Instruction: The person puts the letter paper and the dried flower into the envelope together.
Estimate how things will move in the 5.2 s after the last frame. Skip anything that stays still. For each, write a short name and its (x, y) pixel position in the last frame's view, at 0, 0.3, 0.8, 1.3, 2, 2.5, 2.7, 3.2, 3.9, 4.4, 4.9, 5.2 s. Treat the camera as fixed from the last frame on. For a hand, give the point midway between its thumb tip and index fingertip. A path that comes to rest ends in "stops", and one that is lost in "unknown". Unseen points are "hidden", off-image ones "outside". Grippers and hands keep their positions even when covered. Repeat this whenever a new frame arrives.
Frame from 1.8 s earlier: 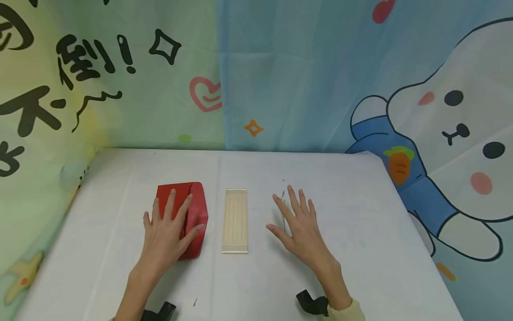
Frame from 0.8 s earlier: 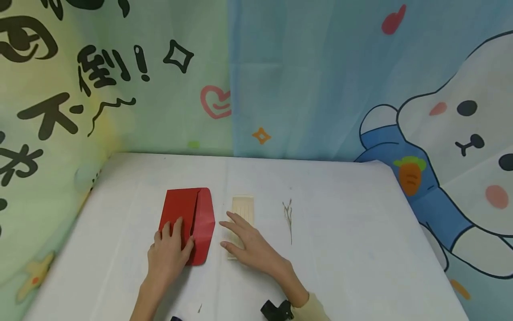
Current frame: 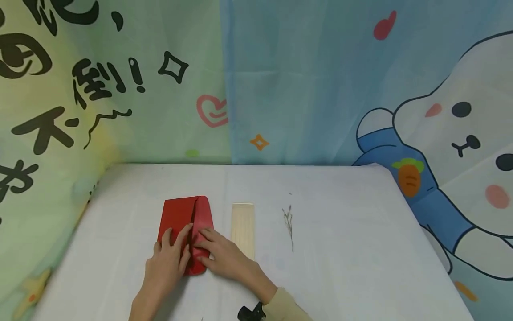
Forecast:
folded cream letter paper: (243, 235) (243, 235) (243, 235) (243, 235) (243, 235) (241, 235) (240, 236) (242, 236) (238, 237) (225, 234) (209, 231) (203, 231)
left hand: (202, 234) (203, 241) (202, 254) stops
right hand: (210, 247) (210, 247) (208, 247) (222, 238) (256, 229) (253, 231) (254, 228) (260, 224) (259, 225) (247, 222) (232, 219) (226, 220)

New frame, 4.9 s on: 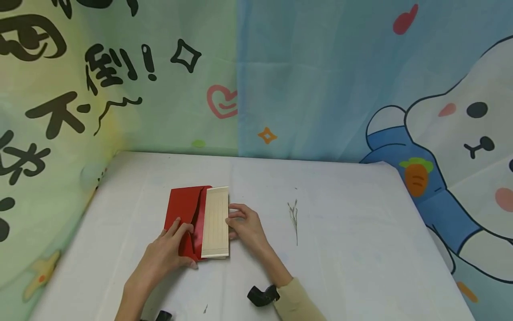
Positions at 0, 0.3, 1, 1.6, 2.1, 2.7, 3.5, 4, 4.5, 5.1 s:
folded cream letter paper: (216, 222) (209, 222) (200, 223) hidden hidden hidden hidden hidden hidden hidden
dried flower sprig: (295, 220) (295, 220) (295, 220) (295, 220) (295, 220) (295, 220) (295, 220) (295, 220) (295, 221) (285, 224)
right hand: (238, 211) (232, 212) (218, 213) (209, 213) (209, 217) (233, 223) (289, 214) (306, 213) (304, 218) (295, 220)

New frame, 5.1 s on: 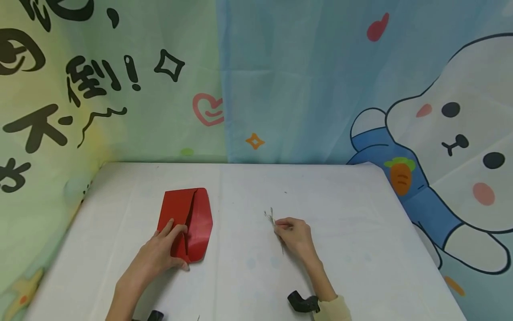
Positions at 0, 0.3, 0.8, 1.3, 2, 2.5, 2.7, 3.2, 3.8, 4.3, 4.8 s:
dried flower sprig: (276, 228) (265, 227) (250, 225) (233, 225) (210, 224) (194, 224) (190, 224) hidden hidden hidden hidden
right hand: (286, 224) (277, 223) (261, 223) (244, 223) (222, 220) (207, 221) (203, 219) (201, 219) (204, 220) (224, 223) (241, 229)

